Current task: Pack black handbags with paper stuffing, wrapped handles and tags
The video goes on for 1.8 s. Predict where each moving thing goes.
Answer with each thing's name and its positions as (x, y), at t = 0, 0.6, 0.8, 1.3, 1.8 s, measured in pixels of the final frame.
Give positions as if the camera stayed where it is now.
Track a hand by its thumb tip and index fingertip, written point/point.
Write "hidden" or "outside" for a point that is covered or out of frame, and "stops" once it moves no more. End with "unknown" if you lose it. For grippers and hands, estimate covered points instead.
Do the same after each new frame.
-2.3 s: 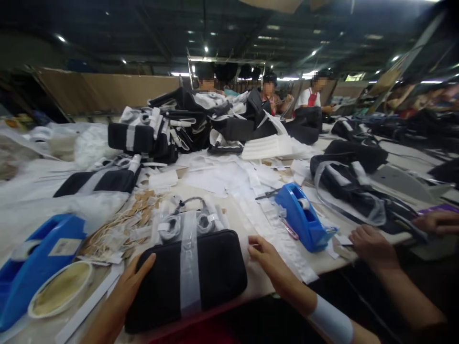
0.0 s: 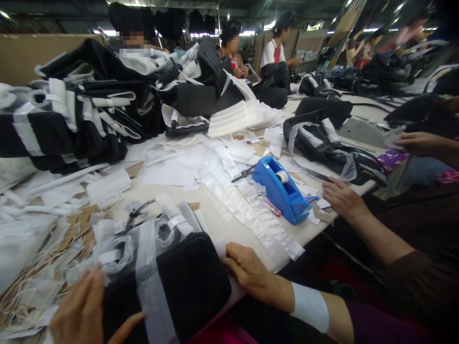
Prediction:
black handbag with white band and wrapped handles: (159, 285) (169, 278) (170, 273) (176, 268) (170, 275)
left hand: (137, 298)/(103, 273) (204, 251)/(216, 228) (208, 257)/(223, 238) (213, 257)/(220, 250) (209, 255)/(222, 252)
right hand: (227, 261)/(232, 265) (220, 255)/(220, 267) (220, 254)/(222, 266) (230, 260)/(228, 264) (229, 252)/(219, 241)

